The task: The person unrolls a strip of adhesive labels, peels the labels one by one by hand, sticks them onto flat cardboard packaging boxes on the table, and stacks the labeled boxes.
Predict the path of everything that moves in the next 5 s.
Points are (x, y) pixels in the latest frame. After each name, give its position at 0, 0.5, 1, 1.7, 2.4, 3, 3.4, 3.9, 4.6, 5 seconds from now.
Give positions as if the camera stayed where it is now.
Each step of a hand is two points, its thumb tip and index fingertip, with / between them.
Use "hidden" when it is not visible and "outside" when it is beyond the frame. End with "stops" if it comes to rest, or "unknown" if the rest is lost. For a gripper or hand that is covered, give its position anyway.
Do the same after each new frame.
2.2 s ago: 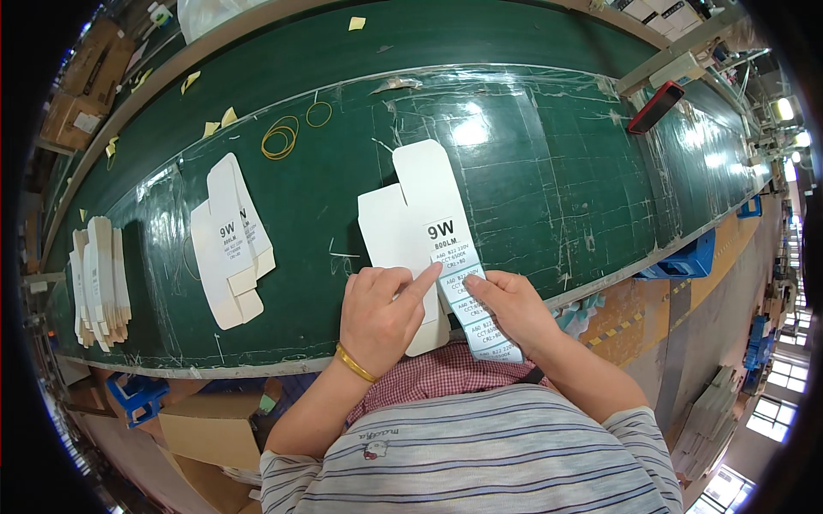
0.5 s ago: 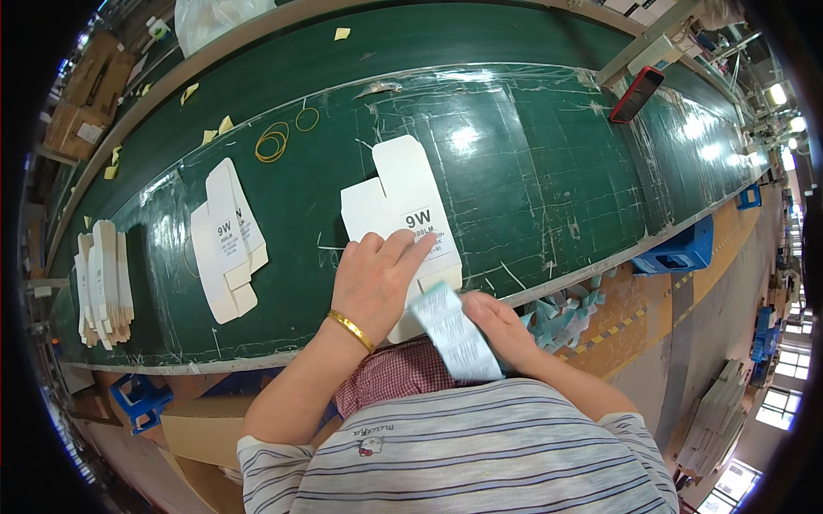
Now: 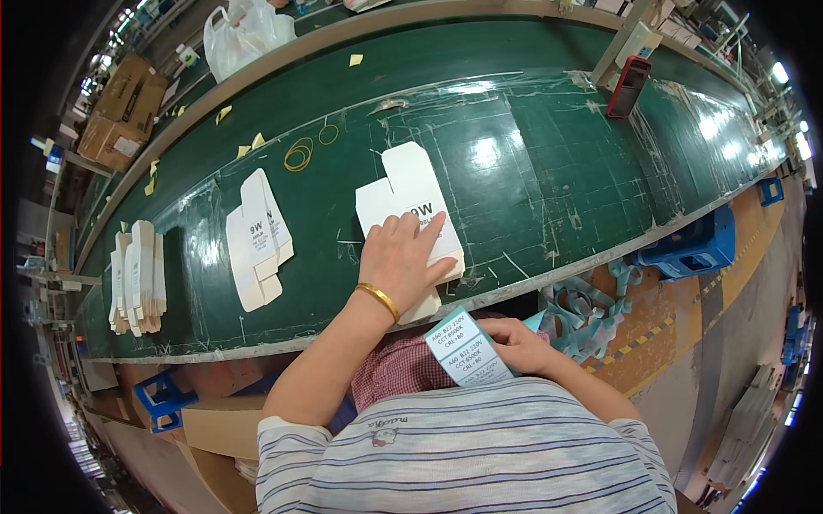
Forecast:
blue-backed strip of adhesive labels: (465, 351) (495, 329) (498, 310) (489, 298) (484, 291) (488, 301) (480, 294) (466, 298) stops
flat white 9W box: (406, 216) (403, 251) (238, 257) stops
left hand: (439, 258)/(442, 223) (387, 247)/(398, 220) (370, 275)/(371, 253) (487, 291)/(489, 269) (471, 286)/(476, 267) (470, 291)/(470, 280) (453, 286)/(462, 273) (453, 298)/(451, 275) (454, 298)/(456, 282) (459, 305)/(457, 283)
right hand: (473, 350)/(455, 333) (488, 333)/(478, 325) (487, 295)/(481, 292) (522, 293)/(504, 253) (487, 279)/(502, 281) (498, 281)/(499, 278) (490, 281)/(491, 282) (478, 292)/(478, 282) (476, 297)/(481, 294) (473, 296)/(476, 288)

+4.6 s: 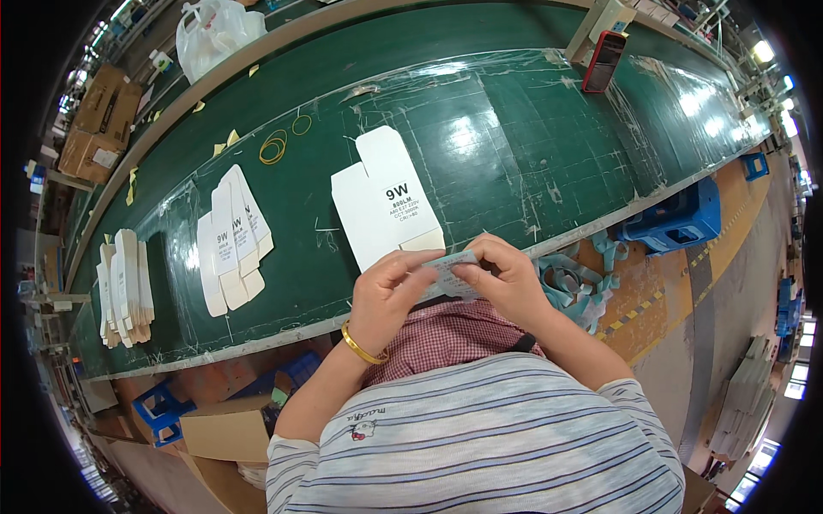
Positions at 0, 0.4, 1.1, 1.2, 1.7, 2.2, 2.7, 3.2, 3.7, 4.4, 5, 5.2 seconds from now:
blue-backed strip of adhesive labels: (451, 275) (452, 273) (448, 284) (444, 283) (435, 271) (437, 253) (437, 256) (439, 257) (440, 262) (476, 303) (487, 279) (479, 275)
flat white 9W box: (386, 209) (386, 209) (386, 209) (386, 209) (386, 209) (386, 209) (386, 209) (386, 209) (386, 209) (386, 209) (382, 211) (247, 199)
left hand: (435, 277)/(436, 260) (441, 283)/(438, 261) (424, 271)/(425, 256) (417, 268)/(418, 253) (411, 264)/(402, 236) (383, 260)/(395, 236) (387, 259)/(400, 231) (390, 256)/(403, 225) (393, 249)/(413, 220) (394, 252)/(409, 225) (392, 233)/(394, 215) (246, 232)/(245, 216)
right hand: (458, 273)/(463, 270) (455, 272)/(457, 265) (441, 270)/(458, 277) (444, 274)/(461, 279) (443, 261)/(442, 262) (435, 229)/(433, 240) (435, 229)/(432, 241) (431, 229)/(432, 242) (432, 232)/(433, 247) (496, 328)/(478, 319) (500, 296)/(486, 291) (492, 292)/(478, 286)

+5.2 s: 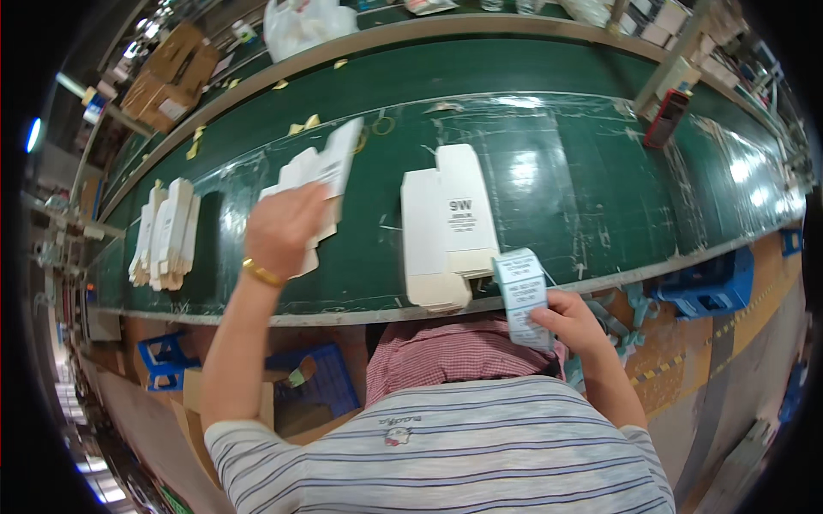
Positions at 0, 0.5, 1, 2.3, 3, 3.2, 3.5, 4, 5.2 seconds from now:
blue-backed strip of adhesive labels: (525, 298) (500, 297) (510, 292) (487, 294) (491, 267) (487, 273) (487, 276) (486, 274) (475, 347)
flat white 9W box: (321, 180) (290, 212) stops
left hand: (320, 209)/(323, 194) (481, 286)/(484, 262) (488, 296)/(484, 265) (465, 279)/(470, 268) (449, 271)/(454, 255) (449, 270)/(453, 255) (444, 270)/(452, 253) (441, 266)/(462, 242) (451, 249)/(476, 232)
right hand: (533, 316)/(522, 308) (515, 342)/(516, 324) (505, 307)/(505, 280) (493, 288)/(498, 289) (493, 245)/(488, 260) (490, 250)/(486, 264) (489, 255)/(485, 268) (488, 251)/(484, 266) (487, 308)/(478, 324)

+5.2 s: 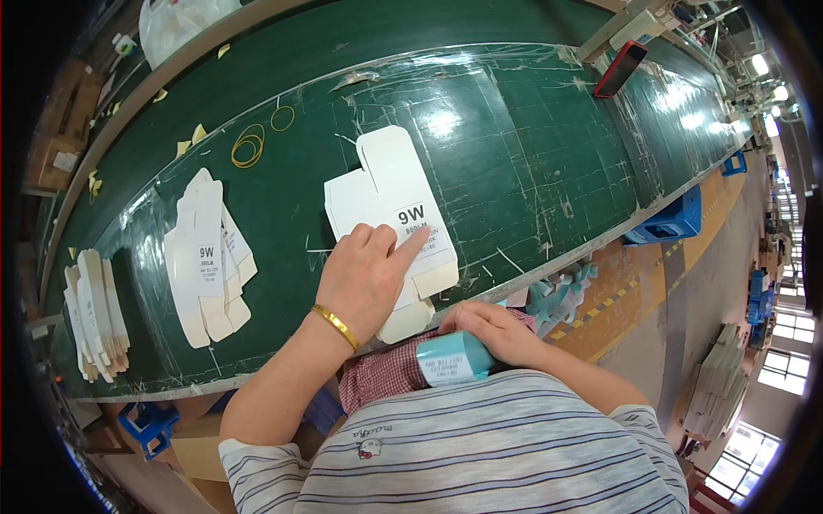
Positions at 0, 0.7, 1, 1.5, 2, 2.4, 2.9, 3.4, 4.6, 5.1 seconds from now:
blue-backed strip of adhesive labels: (453, 360) (459, 366) (467, 354) (508, 290) (502, 267) (495, 271) (471, 278) (483, 288) (438, 284) (443, 280)
flat white 9W box: (388, 224) (384, 212) (227, 218) (193, 278) stops
left hand: (399, 261)/(425, 235) (419, 265)/(425, 243) (236, 278)/(233, 251) (490, 322)/(488, 279) (496, 280)/(492, 256) (493, 284)/(493, 256) (465, 287)/(456, 251) (471, 302)/(465, 268) (389, 285)/(391, 262) (385, 283)/(406, 249)
right hand: (455, 318)/(447, 331) (476, 366)/(450, 350) (480, 349)/(456, 337) (500, 256)/(498, 227) (535, 229)/(541, 195) (516, 251)/(510, 211) (494, 272)/(491, 250) (495, 290)/(498, 276) (433, 248)/(424, 257) (441, 245)/(437, 258)

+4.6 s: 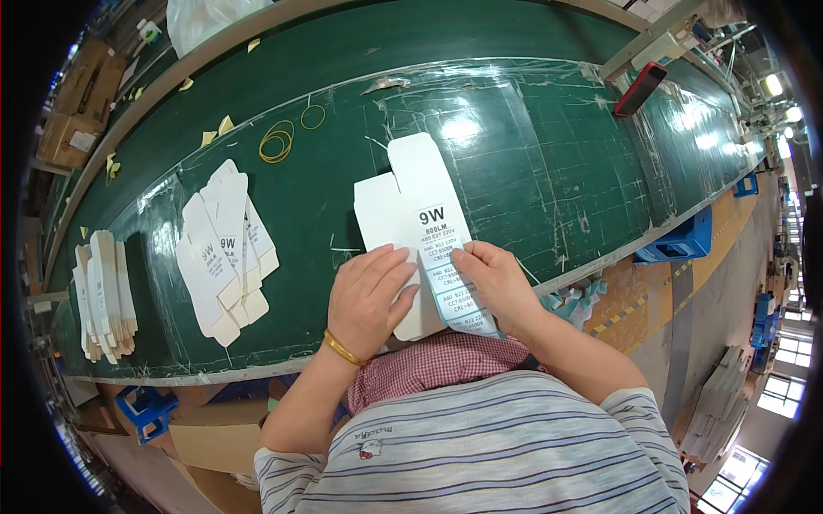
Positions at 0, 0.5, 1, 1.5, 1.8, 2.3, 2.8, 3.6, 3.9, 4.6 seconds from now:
blue-backed strip of adhesive labels: (457, 290) (462, 287) (461, 285) (463, 286) (464, 288) (467, 317) (498, 332) (509, 314) (497, 309) (500, 315)
flat white 9W box: (410, 230) (410, 230) (410, 230) (410, 230) (410, 230) (410, 230) (410, 230) (379, 227) (207, 264) (208, 269)
left hand: (409, 289)/(414, 267) (406, 287)/(429, 255) (407, 288)/(431, 254) (409, 278)/(435, 246) (413, 267)/(441, 242) (414, 264)/(445, 238) (444, 256)/(445, 213) (383, 271)/(387, 252) (215, 294)/(212, 279) (481, 319)/(476, 299)
right hand: (455, 255)/(445, 264) (462, 253)/(457, 266) (462, 251)/(455, 264) (461, 252)/(454, 262) (459, 249)/(453, 262) (469, 310)/(459, 320) (505, 320)/(489, 319) (519, 304)/(503, 299) (507, 304)/(493, 299) (507, 312)/(504, 291)

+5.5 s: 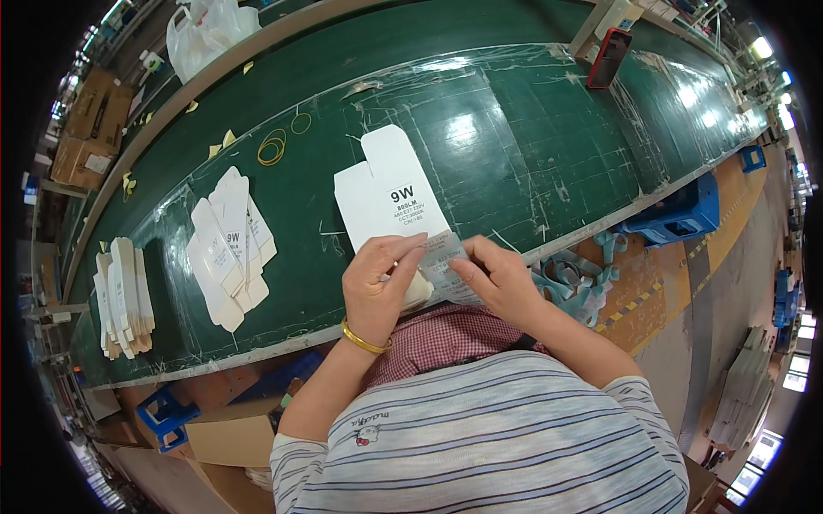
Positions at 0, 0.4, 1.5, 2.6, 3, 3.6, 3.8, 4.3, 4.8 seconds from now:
blue-backed strip of adhesive labels: (450, 269) (439, 258) (446, 261) (452, 294) (466, 313) (471, 305) (469, 284) (472, 276) (477, 270)
flat white 9W box: (388, 212) (388, 212) (388, 212) (388, 212) (388, 212) (355, 213) (228, 218) (227, 250) (227, 250)
left hand: (420, 257)/(423, 241) (379, 244)/(380, 224) (389, 253)/(403, 226) (392, 245)/(413, 217) (392, 252)/(409, 222) (348, 240)/(351, 225) (225, 264)/(220, 247) (458, 290)/(441, 261) (456, 281)/(456, 248)
right hand: (457, 263)/(463, 263) (442, 246)/(444, 259) (442, 241)/(439, 254) (453, 272)/(452, 288) (467, 291)/(463, 308) (474, 285)/(466, 293) (478, 264)/(468, 278) (486, 272)/(480, 250) (485, 273)/(490, 264)

